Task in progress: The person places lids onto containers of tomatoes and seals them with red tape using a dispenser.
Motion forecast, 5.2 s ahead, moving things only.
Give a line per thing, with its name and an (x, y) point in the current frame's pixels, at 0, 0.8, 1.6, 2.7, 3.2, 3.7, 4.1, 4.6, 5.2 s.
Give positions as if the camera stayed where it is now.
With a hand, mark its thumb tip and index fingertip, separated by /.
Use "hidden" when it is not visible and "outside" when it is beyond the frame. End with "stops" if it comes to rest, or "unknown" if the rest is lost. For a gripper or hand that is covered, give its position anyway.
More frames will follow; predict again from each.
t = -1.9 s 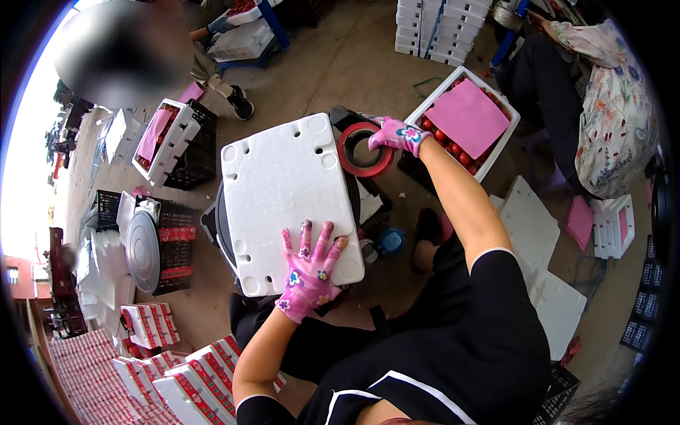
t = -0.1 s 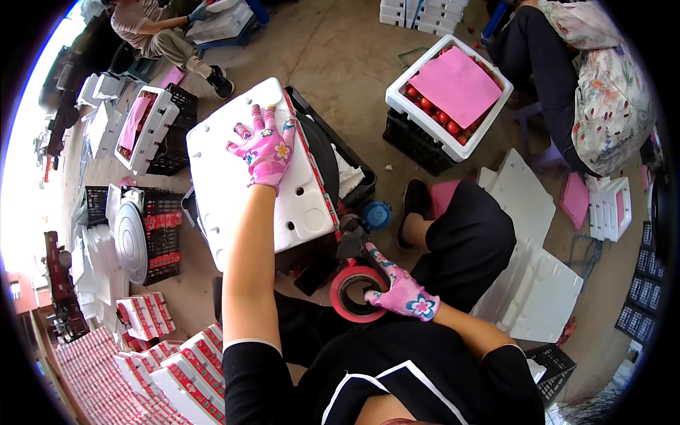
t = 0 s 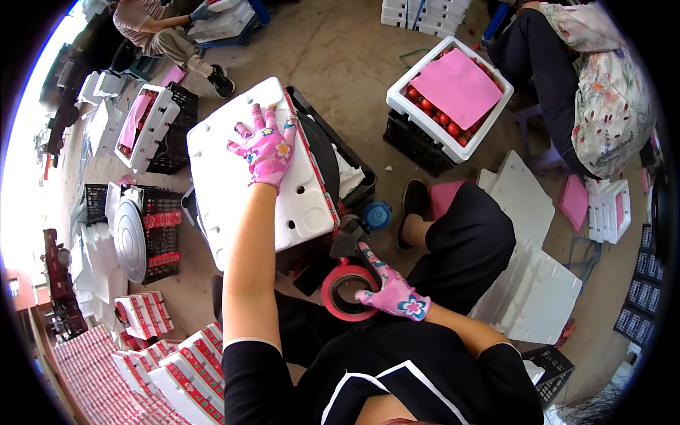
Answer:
closed white foam box with red tape: (260, 173) (239, 167) (236, 183) (238, 195) (243, 186) stops
tape dispenser with red tape roll: (350, 286) (330, 132) (326, 204) (341, 262) (342, 147) (356, 265) (363, 250) (343, 253) (397, 283)
round dark gray turntable: (285, 178) hidden (252, 183) (273, 171) hidden hidden hidden hidden hidden
left hand: (289, 123)/(265, 107) (306, 214)/(297, 158) (237, 213)/(216, 187) (310, 237)/(285, 182) (307, 237)/(297, 181) (310, 218)/(294, 162) (303, 226)/(301, 173) (308, 212)/(295, 169) (322, 197)/(307, 164)
right hand: (358, 293)/(365, 244) (341, 129)/(331, 109) (333, 201)/(327, 166) (353, 261)/(350, 212) (352, 147)/(346, 134) (368, 270)/(359, 220) (372, 253)/(359, 204) (346, 262)/(362, 215) (412, 287)/(381, 234)

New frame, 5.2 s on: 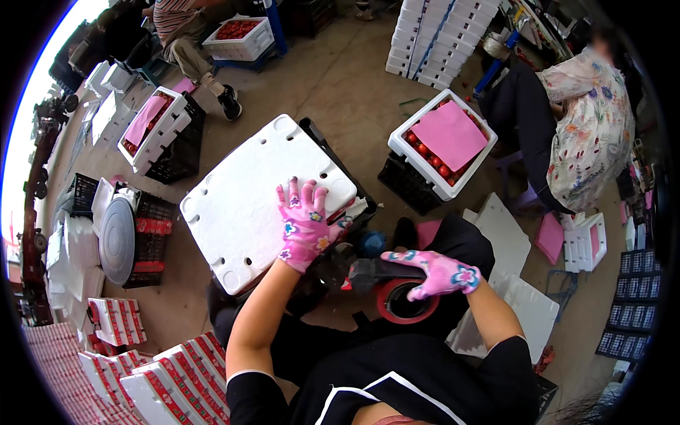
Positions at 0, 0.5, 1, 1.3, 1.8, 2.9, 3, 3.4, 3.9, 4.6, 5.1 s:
closed white foam box with red tape: (266, 202) (275, 196) (264, 198) (271, 195) (281, 190) (292, 245) (270, 262) (149, 407) outside outside outside
tape dispenser with red tape roll: (402, 294) (524, 327) hidden hidden hidden hidden hidden hidden hidden (522, 331) (522, 331)
left hand: (333, 219)/(325, 188) (354, 192)/(347, 171) (219, 236)/(195, 228) (203, 212)/(195, 201) (219, 256)/(221, 246) (280, 289)/(270, 268) (263, 311)/(248, 285) outside outside (376, 239)/(371, 203) (403, 137)/(405, 134)
right hand: (415, 297)/(388, 252) (529, 329)/(529, 328) (362, 164)/(364, 139) (295, 126)/(295, 113) (325, 148)/(327, 136) (372, 225)/(359, 225) (361, 239)/(348, 237) (171, 377)/(176, 375) outside (474, 170)/(479, 162) (466, 168)/(466, 170)

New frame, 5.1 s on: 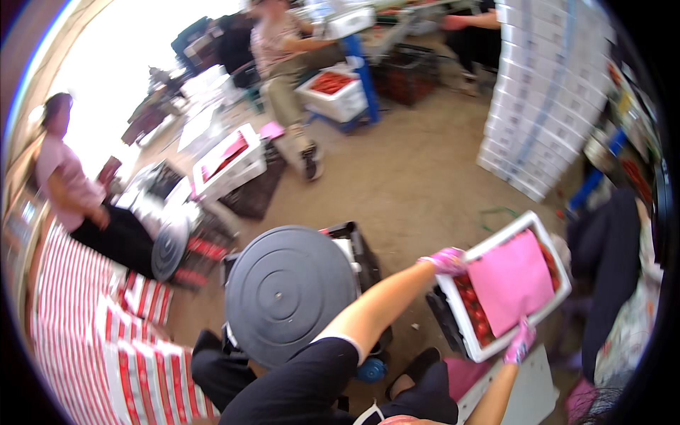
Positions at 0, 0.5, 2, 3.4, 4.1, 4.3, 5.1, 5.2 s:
white foam box of tomatoes with pink paper: (504, 285) (485, 284) (294, 304) (282, 318) (306, 305) (304, 306) (294, 310) (293, 311)
white foam lid: (521, 393) (521, 393) (525, 400) (266, 309) (295, 301) (297, 302) (285, 305) (281, 307)
round dark gray turntable: (291, 295) (291, 295) (291, 295) (291, 295) (291, 295) (291, 295) (318, 317) (315, 322)
left hand: (458, 265)/(465, 259) (416, 274)/(430, 265) (293, 290)/(289, 262) (247, 333)/(241, 309) (276, 331)/(255, 311) (282, 330)/(259, 313) (297, 304)/(297, 278) (294, 302)/(294, 278)
right hand: (520, 314)/(522, 312) (532, 317)/(538, 308) (503, 401)/(499, 398) (322, 316)/(342, 307) (365, 306)/(377, 294) (380, 303)/(391, 292) (362, 302)/(394, 290) (354, 295)/(382, 288)

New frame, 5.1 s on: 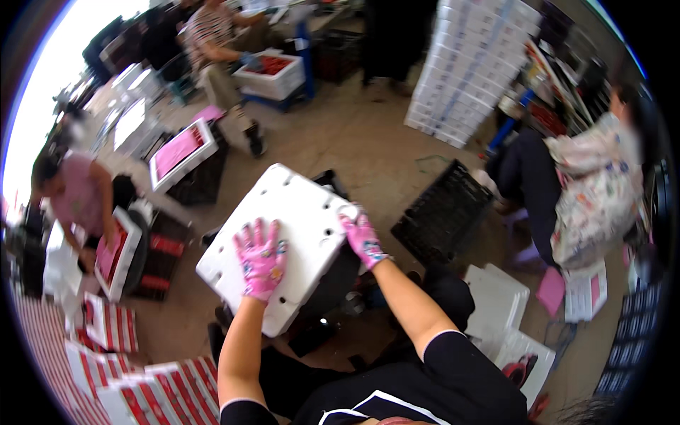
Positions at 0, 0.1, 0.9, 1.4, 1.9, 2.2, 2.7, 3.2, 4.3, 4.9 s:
tape dispenser with red tape roll: (516, 372) (516, 372) (516, 374) (442, 293) (365, 234) (363, 234) (379, 280) (379, 225) (346, 204) (360, 256)
white foam box of tomatoes with pink paper: (282, 254) (281, 256) (280, 259) (272, 258) (278, 246) (279, 244) (274, 256) (278, 243) (274, 241) (269, 254)
white foam lid: (276, 246) (272, 249) (272, 249) (265, 248) (272, 240) (273, 238) (267, 249) (272, 235) (268, 236) (262, 248)
round dark gray turntable: (300, 258) (296, 266) (286, 264) (286, 264) (286, 264) (286, 264) (284, 258) (288, 255) (289, 243) (288, 247)
left hand: (283, 246)/(275, 223) (278, 248)/(271, 226) (280, 257)/(284, 229) (296, 271)/(298, 240) (308, 245)/(309, 223) (314, 243)/(310, 218) (311, 228)/(315, 208) (310, 218)/(307, 180) (304, 204)/(307, 175) (301, 193)/(299, 192)
right hand: (339, 215)/(354, 205) (331, 213)/(344, 208) (513, 368)/(516, 364) (450, 289)/(439, 245) (364, 235)/(343, 213) (360, 234)/(334, 219) (379, 278)/(352, 253) (378, 223)/(359, 201) (345, 205)/(325, 191) (364, 266)/(345, 234)

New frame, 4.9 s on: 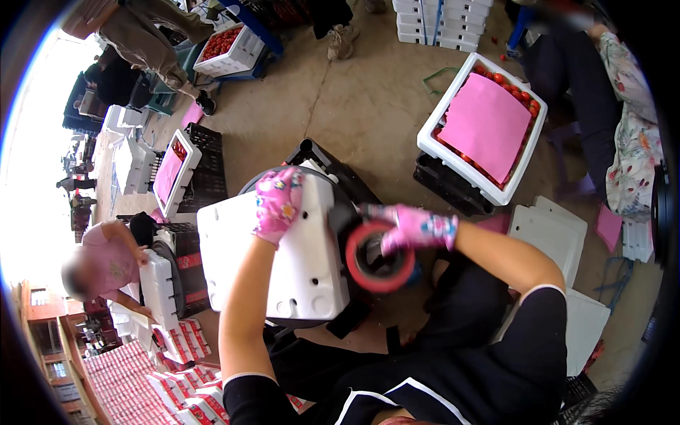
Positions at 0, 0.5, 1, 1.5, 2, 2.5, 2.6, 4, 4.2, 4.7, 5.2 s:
tape dispenser with red tape roll: (376, 253) (361, 178) (359, 187) (366, 200) (370, 211) (361, 222) (364, 223) (305, 271) (386, 275) (400, 254) (411, 208)
left hand: (298, 176)/(298, 172) (299, 185)/(293, 152) (310, 193)/(297, 151) (318, 222)/(308, 161) (318, 239)/(315, 170) (309, 231)/(312, 190) (308, 223)/(308, 185) (268, 300)/(267, 285) (257, 266)/(311, 266) (321, 223)/(341, 226) (287, 158)/(293, 158)
right hand: (387, 255)/(361, 215) (368, 174)/(347, 141) (362, 181)/(332, 161) (371, 197)/(343, 169) (375, 206)/(350, 176) (370, 222)/(359, 180) (379, 230)/(366, 191) (325, 263)/(307, 255) (405, 285)/(365, 212) (422, 261)/(384, 192) (426, 209)/(393, 160)

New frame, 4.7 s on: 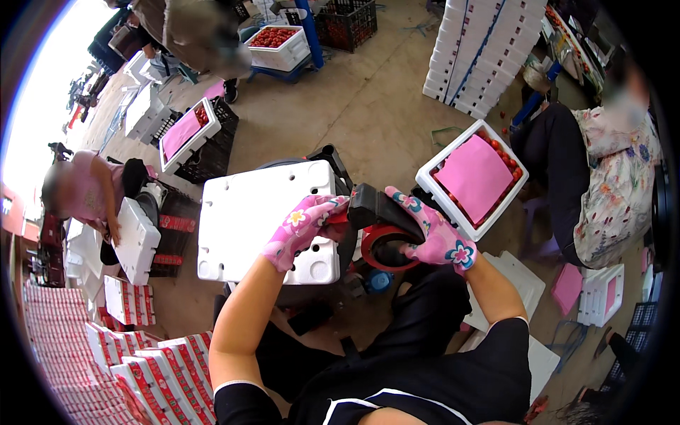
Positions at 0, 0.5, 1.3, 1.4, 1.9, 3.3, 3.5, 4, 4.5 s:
tape dispenser with red tape roll: (389, 237) (401, 213) (363, 222) (362, 223) (358, 222) (346, 236) (339, 198) (367, 270) (356, 292)
white foam box of tomatoes with pink paper: (271, 226) (271, 226) (274, 242) (277, 238) (277, 227) (269, 225) (271, 231) (282, 223) (280, 220)
white foam lid: (269, 223) (269, 223) (270, 237) (274, 233) (276, 222) (265, 221) (267, 228) (279, 220) (278, 217)
left hand: (338, 196)/(348, 207) (314, 149)/(316, 151) (288, 172)/(286, 162) (300, 166)/(303, 155) (334, 268)/(324, 215) (293, 299)/(280, 250) (308, 307)/(306, 260) (327, 287)/(324, 238) (306, 293)/(293, 241)
right hand: (404, 248)/(390, 188) (413, 216)/(397, 175) (372, 219)/(362, 192) (372, 222)/(361, 195) (369, 221)/(359, 193) (355, 239)/(357, 211) (347, 196)/(342, 178) (375, 279)/(376, 242) (366, 294)/(374, 257)

